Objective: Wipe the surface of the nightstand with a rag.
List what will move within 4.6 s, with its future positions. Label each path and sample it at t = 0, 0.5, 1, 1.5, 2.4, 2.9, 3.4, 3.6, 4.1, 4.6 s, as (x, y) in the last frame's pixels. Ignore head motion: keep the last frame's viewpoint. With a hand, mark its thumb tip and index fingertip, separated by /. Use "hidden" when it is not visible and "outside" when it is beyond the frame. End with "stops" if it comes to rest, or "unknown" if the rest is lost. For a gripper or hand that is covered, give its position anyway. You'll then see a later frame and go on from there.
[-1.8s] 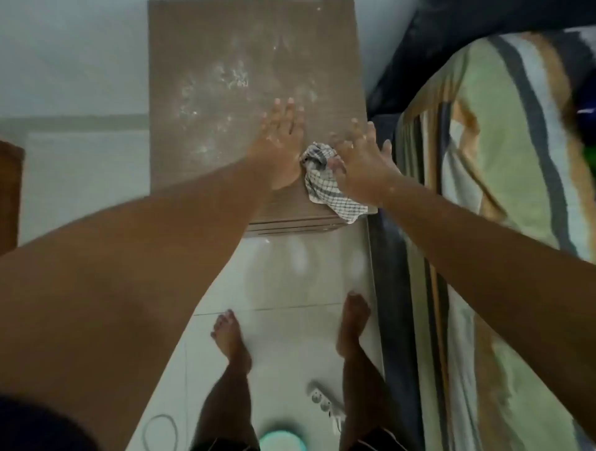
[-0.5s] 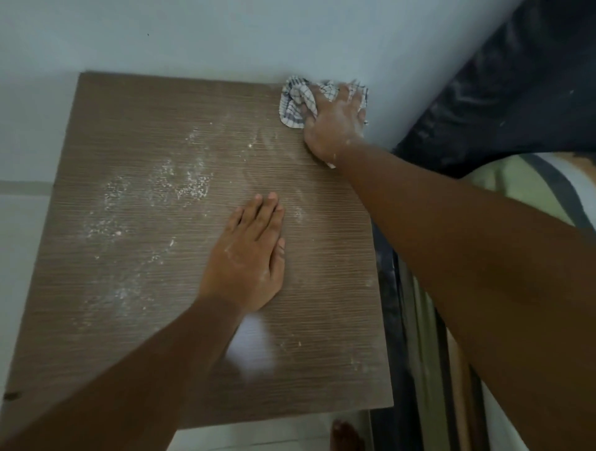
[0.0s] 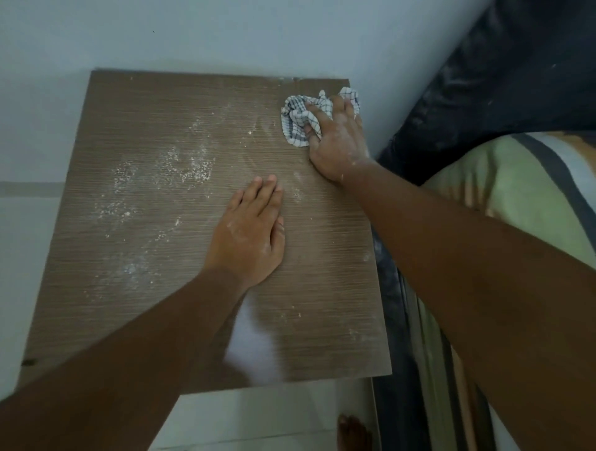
white checkered rag: (312, 115) (320, 222) (337, 330) (343, 414) (314, 95) (248, 121) (251, 212) (253, 258) (267, 358) (226, 411)
left hand: (276, 215)/(274, 186) (279, 219)/(276, 185) (277, 224)/(275, 186) (278, 227)/(276, 189) (221, 198)/(214, 165) (220, 198)/(213, 166) (213, 197)/(212, 165) (215, 199)/(212, 166) (212, 204)/(210, 170) (208, 201)/(209, 170)
right hand: (307, 125)/(311, 103) (316, 240)/(315, 210) (332, 357)/(335, 312) outside/(331, 400) (305, 97)/(328, 78) (252, 144)/(245, 111) (261, 237)/(247, 201) (268, 284)/(250, 247) (297, 384)/(260, 348) (257, 431)/(213, 397)

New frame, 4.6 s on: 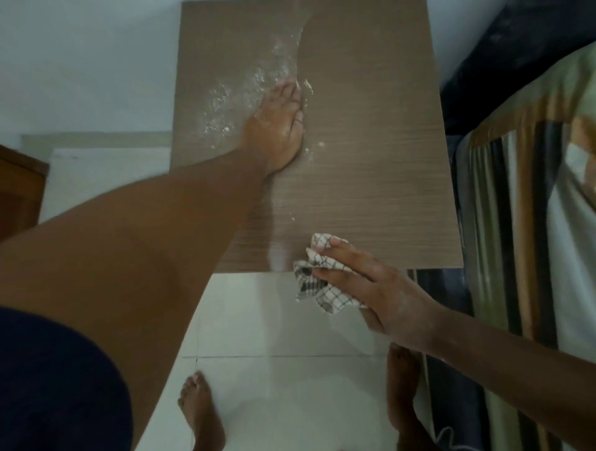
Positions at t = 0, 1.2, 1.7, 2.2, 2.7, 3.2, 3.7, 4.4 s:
white checkered rag: (325, 274) (279, 46) (287, 136) (295, 222) (295, 315) (268, 134) (286, 9) (240, 72)
left hand: (297, 111)/(295, 85) (246, 91)/(242, 68) (248, 90)/(243, 67) (248, 99)/(244, 75) (217, 342)/(213, 347) (206, 85)/(201, 62) (209, 81)/(207, 59) (209, 81)/(207, 57)
right hand: (352, 289)/(314, 264) (283, 66)/(271, 39) (297, 154)/(281, 133) (310, 242)/(287, 217) (312, 314)/(290, 303) (287, 143)/(272, 117) (278, 5)/outside (242, 90)/(230, 71)

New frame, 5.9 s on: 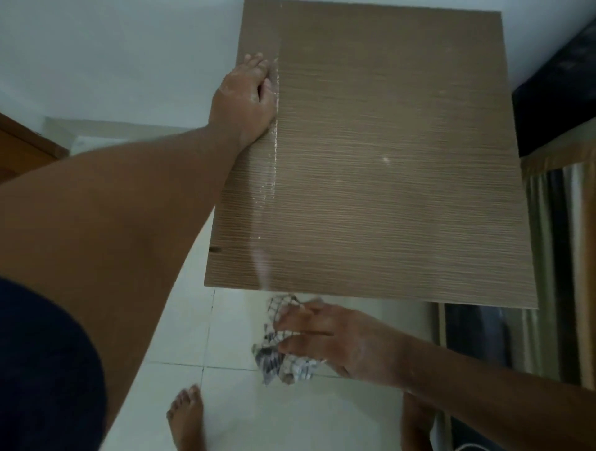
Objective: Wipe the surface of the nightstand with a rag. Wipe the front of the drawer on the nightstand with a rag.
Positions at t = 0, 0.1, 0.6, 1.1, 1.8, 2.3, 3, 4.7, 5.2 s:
white checkered rag: (284, 344) (272, 343) (317, 0) (270, 5) (235, 71) (235, 155) (228, 304) (324, 300) (417, 317)
wood-grain drawer: hidden hidden hidden hidden hidden (314, 293) (314, 293) (340, 338) (339, 330)
left hand: (267, 80)/(266, 61) (255, 67)/(257, 63) (231, 75)/(242, 69) (231, 74)/(237, 63) (223, 97)/(235, 99) (216, 172)/(230, 160) (201, 264)/(213, 247) (229, 299)/(221, 287) unknown
right hand: (301, 339)/(281, 334) (295, 337)/(267, 330) outside/(317, 0) (271, 5)/outside (241, 85)/(234, 78) (246, 169)/(235, 152) (246, 317)/(229, 298) (330, 308)/(340, 289) unknown

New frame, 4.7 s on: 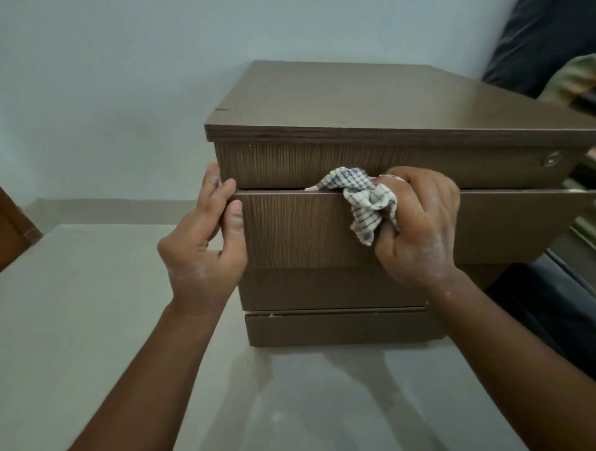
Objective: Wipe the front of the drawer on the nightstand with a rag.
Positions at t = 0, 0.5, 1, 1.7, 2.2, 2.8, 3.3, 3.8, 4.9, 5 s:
white checkered rag: (363, 200) (498, 199) outside (258, 224) (332, 220) (487, 213) (561, 213) (364, 245) (329, 276) (357, 275)
wood-grain drawer: (405, 229) (397, 230) (390, 232) (384, 226) stops
wood-grain drawer: (359, 288) (359, 288) (359, 288) (359, 288) (359, 288) (359, 288) (359, 288) (370, 288) (378, 296) (374, 296)

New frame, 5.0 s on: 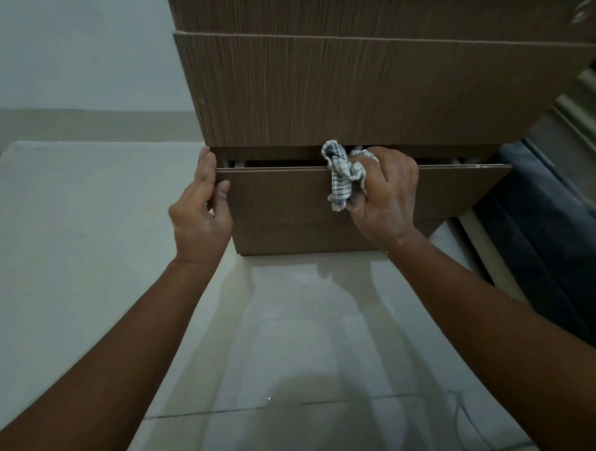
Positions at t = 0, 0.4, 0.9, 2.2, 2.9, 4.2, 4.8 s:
white checkered rag: (343, 173) (444, 173) (536, 179) (247, 187) (382, 191) (370, 202) (240, 229)
wood-grain drawer: (359, 195) (351, 198) (352, 195) (350, 187) (345, 185) stops
left hand: (220, 183)/(204, 152) (220, 182)/(202, 150) (219, 192)/(193, 156) (233, 185)/(210, 153) (244, 200)/(223, 157) (241, 229)/(236, 220) (229, 248)/(237, 245)
right hand: (353, 176)/(359, 162) (453, 163)/(456, 160) (543, 185)/(552, 173) (255, 198)/(236, 176) (358, 208)/(391, 171) (370, 221)/(388, 189) (247, 248)/(240, 217)

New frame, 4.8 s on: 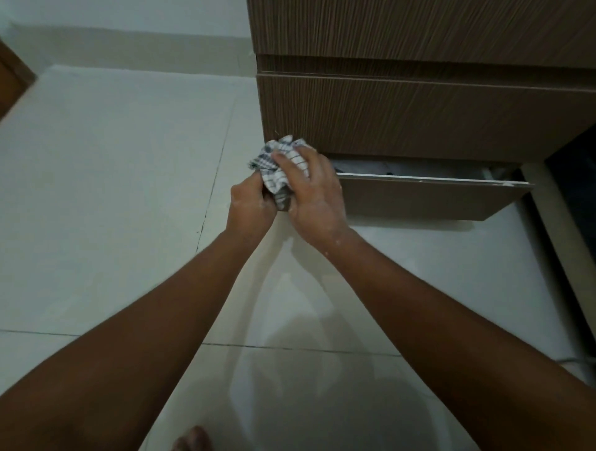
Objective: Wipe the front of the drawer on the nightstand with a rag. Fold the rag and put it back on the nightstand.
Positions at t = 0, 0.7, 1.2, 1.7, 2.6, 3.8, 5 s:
white checkered rag: (281, 167) (355, 179) (461, 185) (543, 219) (302, 180) (443, 190) (387, 217)
wood-grain drawer: (386, 197) (393, 197) (386, 198) (386, 196) (390, 184) (382, 182) (382, 182)
left hand: (267, 188)/(275, 185) (277, 185)/(269, 158) (276, 184)/(278, 164) (274, 183)/(244, 148) (286, 186)/(272, 147) (275, 194)/(271, 148) (374, 211)/(362, 190)
right hand: (287, 188)/(282, 153) (363, 189)/(367, 169) (462, 188)/(472, 173) (540, 232)/(567, 220) (303, 198)/(296, 169) (420, 210)/(451, 172) (400, 207)/(394, 187)

